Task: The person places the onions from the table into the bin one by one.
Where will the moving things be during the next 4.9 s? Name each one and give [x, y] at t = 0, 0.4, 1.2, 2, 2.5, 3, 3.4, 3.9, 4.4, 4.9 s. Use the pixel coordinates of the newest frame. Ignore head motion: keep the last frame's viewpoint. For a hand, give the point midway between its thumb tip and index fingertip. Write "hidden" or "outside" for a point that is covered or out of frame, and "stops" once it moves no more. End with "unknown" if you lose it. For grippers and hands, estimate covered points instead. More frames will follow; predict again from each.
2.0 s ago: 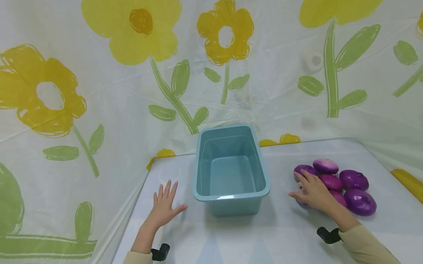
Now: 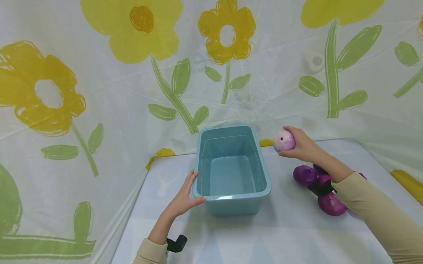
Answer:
pale purple and white onion: [284, 142] [261, 133] [227, 149] [243, 176] stops
small dark purple onion: [305, 175] [305, 175] [305, 175] [305, 175] [305, 175] [305, 175] [303, 174] [302, 171] [300, 150] [282, 130]
right hand: [281, 141] [258, 133] [222, 151] [250, 133] [294, 143] [300, 165] [300, 174] [299, 171] [298, 150] [281, 129]

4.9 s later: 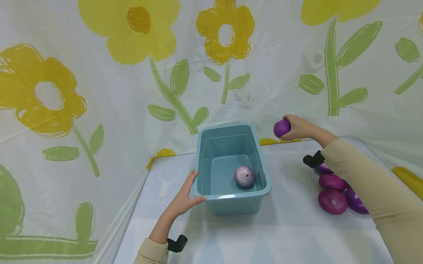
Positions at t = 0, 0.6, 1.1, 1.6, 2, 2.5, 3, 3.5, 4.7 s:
small dark purple onion: [283, 129] [249, 128] [231, 144] [221, 190] stops
round magenta onion: [332, 202] [332, 202] [332, 202] [332, 202] [332, 202] [332, 202] [332, 202] [325, 206] [329, 197]
right hand: [281, 128] [247, 127] [228, 141] [237, 137] [264, 133] [312, 149] [330, 181] [322, 202] [326, 195]

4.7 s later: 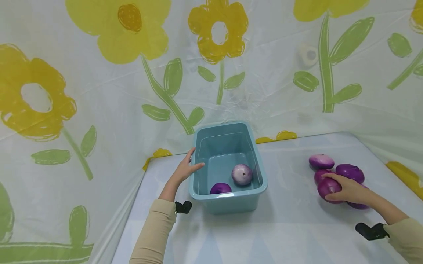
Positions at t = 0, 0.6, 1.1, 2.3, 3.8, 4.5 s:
round magenta onion: [330, 189] [323, 160] [292, 138] [230, 142] [213, 158] [213, 158]
right hand: [325, 188] [316, 160] [286, 136] [224, 143] [300, 139] [349, 176]

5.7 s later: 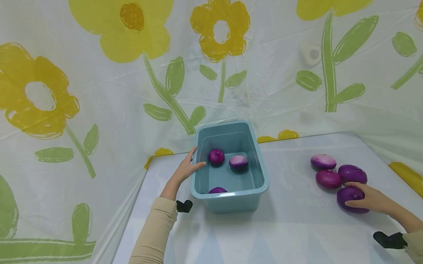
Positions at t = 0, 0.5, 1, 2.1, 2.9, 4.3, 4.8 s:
large purple onion with a pale end: [352, 199] [350, 189] [347, 173] [302, 136] [257, 138] [243, 180] [243, 180]
right hand: [347, 194] [344, 185] [339, 169] [295, 134] [250, 137] [231, 146] [291, 132]

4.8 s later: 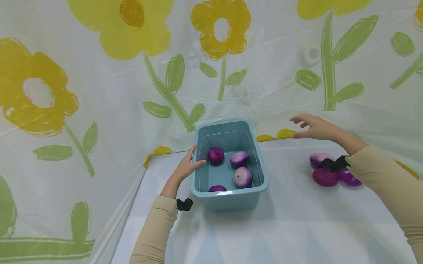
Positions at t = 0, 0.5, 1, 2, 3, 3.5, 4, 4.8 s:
reddish purple onion: [325, 177] [325, 177] [325, 176] [319, 162] [290, 132] [265, 128] [247, 136] [221, 177]
right hand: [290, 129] [317, 160] [321, 175] [315, 161] [286, 132] [262, 128] [243, 136] [253, 131]

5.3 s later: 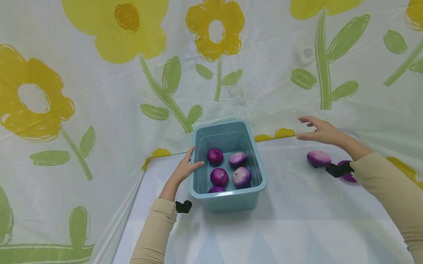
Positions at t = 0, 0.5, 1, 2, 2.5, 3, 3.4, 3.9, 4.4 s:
flat dark purple onion: [348, 172] [348, 172] [348, 172] [347, 169] [345, 161] [325, 142] [291, 128] [253, 127] [234, 138]
right hand: [297, 129] [327, 140] [343, 153] [347, 167] [345, 158] [324, 140] [291, 127] [254, 126] [233, 137]

